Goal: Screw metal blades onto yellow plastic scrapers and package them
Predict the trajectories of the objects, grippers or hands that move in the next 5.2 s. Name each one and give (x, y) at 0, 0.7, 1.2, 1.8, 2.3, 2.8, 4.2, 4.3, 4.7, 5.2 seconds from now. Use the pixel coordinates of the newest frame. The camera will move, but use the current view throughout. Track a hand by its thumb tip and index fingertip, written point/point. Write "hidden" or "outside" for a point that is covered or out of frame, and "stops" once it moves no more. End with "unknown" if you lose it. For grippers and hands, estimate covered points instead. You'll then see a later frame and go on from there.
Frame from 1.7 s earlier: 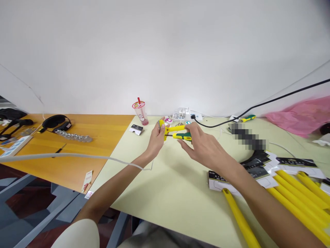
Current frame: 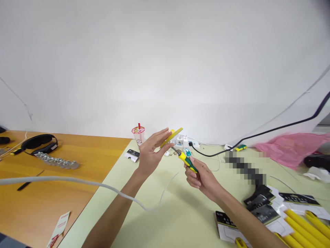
yellow plastic scraper with metal blade: (169, 138) (168, 137) (163, 146) (165, 141) (161, 144) (161, 144) (175, 162) (175, 163) (177, 171) (178, 173)
green and yellow screwdriver: (186, 160) (189, 159) (190, 163) (191, 158) (189, 158) (189, 159) (195, 158) stops
left hand: (173, 144)/(172, 132) (170, 142)/(168, 129) (173, 147)/(167, 133) (175, 144)/(169, 130) (172, 142)/(165, 133) (172, 142)/(165, 134) (181, 148)/(176, 146) (182, 149)/(177, 146) (184, 152)/(179, 150) (186, 155)/(181, 152)
right hand: (190, 155)/(186, 167) (189, 164)/(187, 158) (191, 167)/(186, 166) (192, 163)/(187, 163) (190, 163)/(185, 161) (189, 162)/(187, 158) (192, 160)/(193, 157) (194, 161)/(191, 157) stops

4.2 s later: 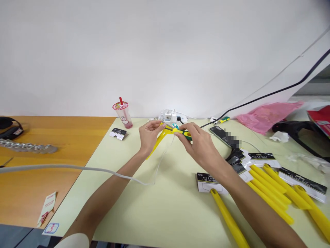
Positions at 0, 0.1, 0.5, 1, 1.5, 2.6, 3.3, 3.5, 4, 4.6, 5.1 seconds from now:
yellow plastic scraper with metal blade: (160, 138) (160, 139) (163, 146) (164, 148) (165, 149) (161, 133) (151, 122) (151, 121) (149, 119) (168, 144) (171, 152)
green and yellow screwdriver: (180, 132) (178, 132) (180, 132) (180, 133) (182, 135) (179, 135) (177, 139) (178, 140) (178, 141) (183, 133) (185, 130)
left hand: (167, 124)/(162, 121) (167, 124)/(163, 122) (170, 127)/(165, 125) (172, 130)/(167, 128) (173, 131)/(168, 129) (165, 122)/(160, 122) (158, 129)/(162, 129) (159, 130)/(161, 136) (155, 132)/(162, 138) (170, 128)/(166, 130) (172, 136)/(169, 136)
right hand: (177, 134)/(178, 131) (180, 135)/(176, 131) (180, 134)/(178, 131) (179, 136)/(176, 133) (180, 135)/(178, 131) (176, 136)/(179, 140) (172, 142)/(171, 140) (173, 143)/(172, 141) (173, 146)/(171, 142) (179, 134)/(182, 131) (182, 132)/(187, 128)

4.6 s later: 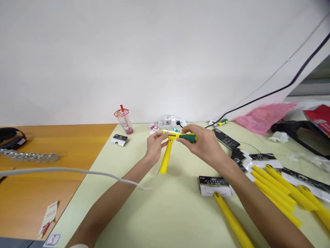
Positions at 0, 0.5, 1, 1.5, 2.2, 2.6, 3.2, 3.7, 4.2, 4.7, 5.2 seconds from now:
yellow plastic scraper with metal blade: (169, 149) (172, 156) (165, 149) (174, 156) (173, 154) (170, 149) (173, 149) (174, 152) stops
green and yellow screwdriver: (183, 136) (184, 134) (185, 125) (186, 129) (186, 130) (187, 128) (187, 131) (189, 135) (193, 125) stops
left hand: (170, 132)/(166, 134) (173, 140)/(170, 140) (170, 133)/(167, 132) (176, 145)/(177, 136) (171, 137)/(178, 141) (173, 136)/(174, 137) (175, 137)/(176, 137) (179, 138)/(181, 140) (177, 137)/(180, 139) (176, 136)/(179, 137) (178, 139)/(181, 139)
right hand: (179, 138)/(182, 135) (182, 136)/(187, 131) (184, 125)/(184, 131) (174, 142)/(185, 137) (174, 141)/(181, 138) (180, 137)/(182, 134) (179, 136)/(182, 138) (186, 138)/(184, 138) (180, 136)/(186, 136) (180, 135)/(188, 134) (179, 138)/(187, 135)

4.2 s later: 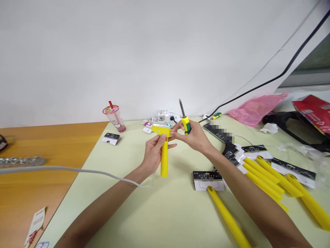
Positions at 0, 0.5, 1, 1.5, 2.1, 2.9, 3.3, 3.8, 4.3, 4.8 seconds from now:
yellow plastic scraper with metal blade: (165, 147) (165, 149) (165, 150) (163, 148) (160, 142) (163, 135) (160, 140) (158, 143) (157, 140) (163, 147)
green and yellow screwdriver: (185, 120) (186, 119) (186, 119) (185, 121) (187, 124) (189, 126) (188, 125) (186, 126) (183, 126) (177, 125)
left hand: (168, 134)/(172, 135) (167, 132)/(171, 134) (170, 136)/(173, 136) (170, 135)/(172, 135) (170, 133)/(158, 129) (169, 137)/(176, 130) (168, 136)/(170, 131) (167, 137)/(171, 134) (162, 131)/(162, 128) (166, 135)/(165, 133)
right hand: (172, 133)/(178, 132) (172, 132)/(180, 130) (171, 135)/(179, 131) (170, 131)/(183, 132) (170, 129)/(182, 131) (172, 127)/(183, 130) (172, 127)/(182, 130) (169, 131)/(181, 131) (171, 124)/(176, 134) (174, 124)/(172, 134)

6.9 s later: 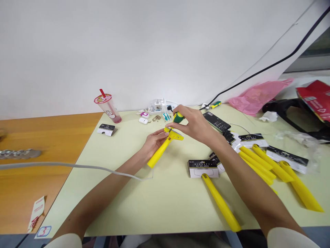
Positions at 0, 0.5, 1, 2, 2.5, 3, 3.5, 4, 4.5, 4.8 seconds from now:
yellow plastic scraper with metal blade: (164, 145) (166, 145) (163, 142) (170, 130) (171, 131) (170, 135) (167, 126) (158, 121) (155, 118) (146, 116)
green and yellow screwdriver: (177, 119) (176, 118) (175, 119) (177, 116) (178, 117) (173, 122) (177, 116) (172, 118) (171, 115) (171, 113)
left hand: (169, 134)/(168, 129) (169, 132)/(166, 129) (166, 130)/(162, 127) (160, 118)/(160, 112) (160, 120)/(163, 115) (158, 120)/(160, 118) (159, 116)/(161, 112) (150, 112)/(150, 107) (153, 114)/(149, 100) (144, 112)/(138, 91)
right hand: (167, 123)/(173, 117) (171, 124)/(168, 115) (171, 123)/(168, 119) (169, 122)/(176, 113) (170, 122)/(176, 113) (169, 127)/(170, 119) (170, 122)/(178, 109) (167, 119)/(178, 115) (174, 114)/(173, 113) (174, 107)/(175, 110)

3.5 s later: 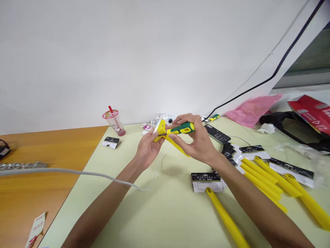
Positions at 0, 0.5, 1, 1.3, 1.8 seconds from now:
yellow plastic scraper with metal blade: (169, 139) (161, 135) (158, 132) (150, 130) (146, 134)
green and yellow screwdriver: (177, 130) (173, 132) (173, 129) (172, 127) (167, 129)
left hand: (161, 129)/(163, 126) (154, 127)/(153, 122) (156, 128)/(152, 115) (148, 127)/(144, 109) (141, 125)/(135, 108)
right hand: (171, 136)/(178, 125) (169, 132)/(178, 129) (174, 128)/(174, 127) (175, 123)/(176, 124) (170, 133)/(169, 125)

